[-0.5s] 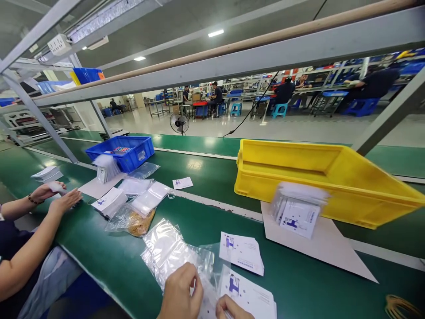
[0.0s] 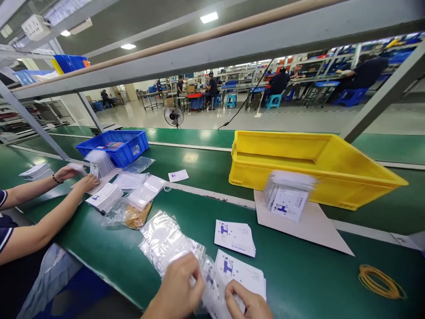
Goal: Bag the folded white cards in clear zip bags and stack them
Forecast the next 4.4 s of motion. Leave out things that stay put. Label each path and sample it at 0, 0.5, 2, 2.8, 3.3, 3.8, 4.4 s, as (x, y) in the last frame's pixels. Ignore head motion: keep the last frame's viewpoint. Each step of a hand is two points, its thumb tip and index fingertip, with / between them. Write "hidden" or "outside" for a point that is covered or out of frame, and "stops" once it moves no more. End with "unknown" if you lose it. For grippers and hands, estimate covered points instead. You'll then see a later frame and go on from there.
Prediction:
folded white card: hidden (245, 306) outside outside stops
clear zip bag: (209, 282) (214, 263) outside (312, 316) stops
folded white card: hidden hidden hidden (275, 318) (267, 314) outside outside
clear zip bag: hidden hidden hidden hidden (188, 254) (217, 275) (223, 276)
left hand: (195, 276)/(196, 284) (206, 272)/(209, 288) outside outside/(278, 283) (190, 282)/(194, 288) outside (208, 299)/outside

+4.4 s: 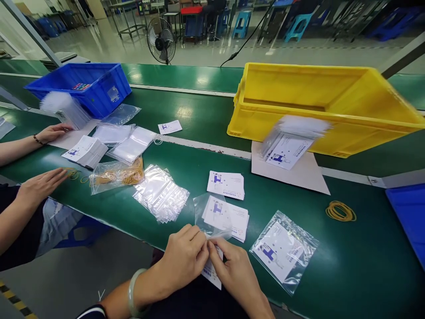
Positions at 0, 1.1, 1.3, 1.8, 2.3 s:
folded white card: (212, 268) (230, 274) (208, 244) (226, 255) (232, 271)
clear zip bag: (212, 218) (193, 222) (202, 234) (223, 251) (232, 268)
left hand: (198, 236)/(199, 249) (201, 239)/(202, 251) (202, 243)/(198, 256) (209, 251)/(212, 230) (223, 259)/(222, 271)
right hand: (210, 243)/(209, 260) (236, 268)/(222, 255) (242, 266)/(231, 238) (229, 255)/(217, 256) (237, 263)/(227, 271)

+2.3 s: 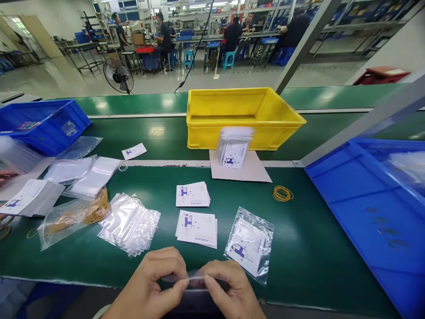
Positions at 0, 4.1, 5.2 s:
folded white card: (197, 288) (254, 251) (254, 251)
clear zip bag: (197, 285) (255, 246) (255, 246)
folded white card: hidden (177, 266) (191, 267)
left hand: (185, 279)/(185, 292) (158, 254)/(160, 263) (165, 254)/(165, 264)
right hand: (201, 277)/(194, 290) (171, 257)/(173, 271) (193, 274)/(183, 259)

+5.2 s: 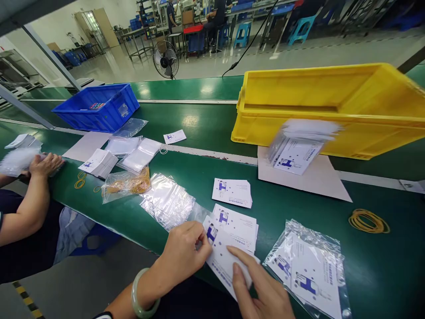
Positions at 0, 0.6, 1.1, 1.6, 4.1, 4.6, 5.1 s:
folded white card: (230, 261) (230, 260) (231, 287) (243, 296) (322, 267) stops
clear zip bag: (201, 222) (224, 249) (231, 284) (244, 292) (325, 261) stops
clear zip bag: hidden hidden hidden hidden hidden (192, 220) (205, 208)
left hand: (202, 238)/(202, 247) (214, 245)/(211, 245) (218, 271)/(215, 284) (238, 278)/(241, 278) unknown
right hand: (233, 268)/(222, 250) (223, 260)/(219, 243) unknown

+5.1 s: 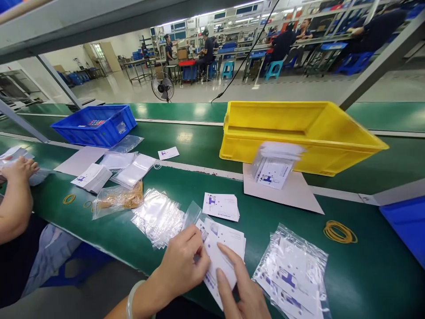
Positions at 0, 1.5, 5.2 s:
folded white card: hidden (212, 296) (294, 278)
clear zip bag: (195, 222) (210, 284) (294, 270)
left hand: (200, 248)/(200, 260) (217, 282)/(219, 286) (179, 245)/(175, 256)

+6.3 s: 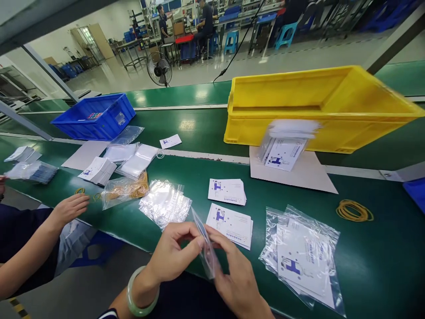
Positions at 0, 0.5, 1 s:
folded white card: (207, 250) (223, 262) (223, 270)
clear zip bag: (205, 244) (219, 258) (223, 266)
left hand: (202, 236)/(200, 247) (208, 252)/(208, 264) (224, 263)/(223, 277)
right hand: (212, 253)/(209, 234) (226, 260)/(213, 258) (229, 262)/(222, 279)

